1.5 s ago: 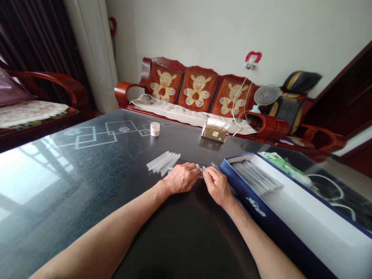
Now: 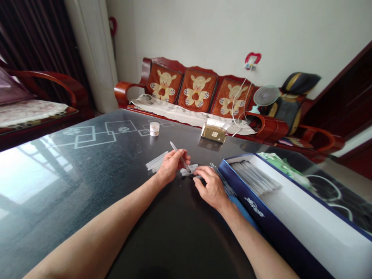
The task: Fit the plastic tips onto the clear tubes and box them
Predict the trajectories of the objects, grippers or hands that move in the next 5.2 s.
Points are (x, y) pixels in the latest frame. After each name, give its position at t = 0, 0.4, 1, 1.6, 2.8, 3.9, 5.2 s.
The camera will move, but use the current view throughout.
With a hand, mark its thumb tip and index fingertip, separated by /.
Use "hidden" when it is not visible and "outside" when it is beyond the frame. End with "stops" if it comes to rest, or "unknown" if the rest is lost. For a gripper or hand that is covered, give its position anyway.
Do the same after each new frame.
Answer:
clear plastic pen tube: (181, 157) (185, 157) (193, 168) (193, 166) (191, 166) (195, 170) (197, 168)
left hand: (186, 149)/(187, 152) (189, 152)/(194, 155) (199, 169)/(201, 169) (200, 171)/(197, 173) (199, 171)/(197, 175) (201, 172)/(202, 175) (194, 173)/(197, 170)
right hand: (197, 177)/(194, 175) (201, 177)/(197, 175) (206, 167)/(205, 162) (202, 169)/(199, 165) (198, 174)/(197, 169) (207, 166)/(206, 161) (206, 167)/(205, 165)

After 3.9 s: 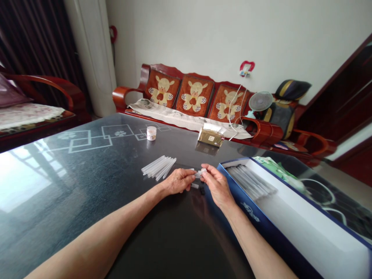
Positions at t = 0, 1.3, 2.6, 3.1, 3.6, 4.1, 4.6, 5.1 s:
clear plastic pen tube: hidden hidden hidden (171, 163) (174, 159) (184, 158) (186, 165) (188, 173)
left hand: (197, 176)/(198, 180) (190, 178)/(193, 175) (159, 151)/(161, 151) (171, 166)/(168, 166) (176, 153)/(179, 149) (183, 160)/(180, 162) (185, 168)/(188, 164) (191, 173)/(194, 169)

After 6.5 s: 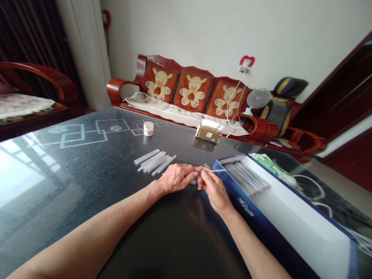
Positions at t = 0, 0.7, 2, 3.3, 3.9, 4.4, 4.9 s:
thin pen refill: (214, 170) (203, 169) (199, 173) hidden hidden hidden hidden
left hand: (196, 173)/(195, 176) (192, 173)/(199, 166) (192, 175)/(197, 174) (195, 180)/(197, 181) stops
right hand: (203, 171)/(197, 170) (210, 167)/(209, 167) (202, 172)/(201, 170) (201, 176)/(200, 184) stops

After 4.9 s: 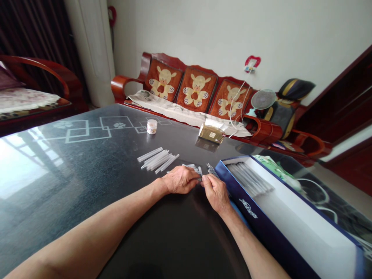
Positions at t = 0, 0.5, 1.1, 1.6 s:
clear plastic pen tube: (186, 176) (186, 176) (205, 159) (192, 161)
left hand: (197, 181)/(198, 182) (197, 181)/(197, 182) (198, 164)/(193, 168) (194, 154)/(195, 161)
right hand: (205, 176)/(202, 184) (205, 177)/(203, 182) (218, 169)/(214, 171) (202, 174)/(198, 179)

